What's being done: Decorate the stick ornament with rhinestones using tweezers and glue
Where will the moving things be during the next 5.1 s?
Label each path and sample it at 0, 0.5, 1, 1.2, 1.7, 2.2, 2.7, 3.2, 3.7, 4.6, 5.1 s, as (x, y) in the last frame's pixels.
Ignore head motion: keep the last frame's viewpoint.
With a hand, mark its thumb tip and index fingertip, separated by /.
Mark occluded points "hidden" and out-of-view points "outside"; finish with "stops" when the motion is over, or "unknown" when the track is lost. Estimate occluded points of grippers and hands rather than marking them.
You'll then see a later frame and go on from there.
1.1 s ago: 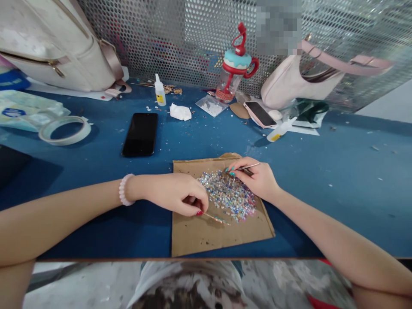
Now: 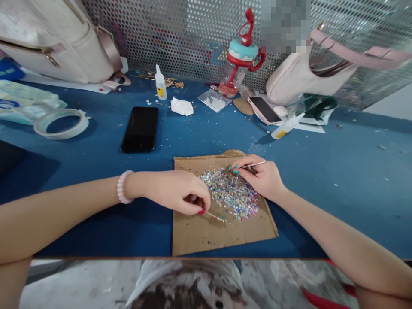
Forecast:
metal tweezers: (247, 167) (247, 166) (247, 166) (247, 167) (246, 167) (247, 168) (247, 167) (247, 167) (248, 167) (250, 210) (247, 215)
right hand: (237, 168)/(234, 170) (237, 168)/(234, 170) (237, 168)/(234, 170) (237, 168)/(234, 170) (235, 169)/(232, 171) (236, 169)/(233, 171) (236, 169)/(233, 171) (235, 169)/(233, 170) (235, 169)/(233, 170) (232, 214)/(234, 218) (230, 221)/(228, 224)

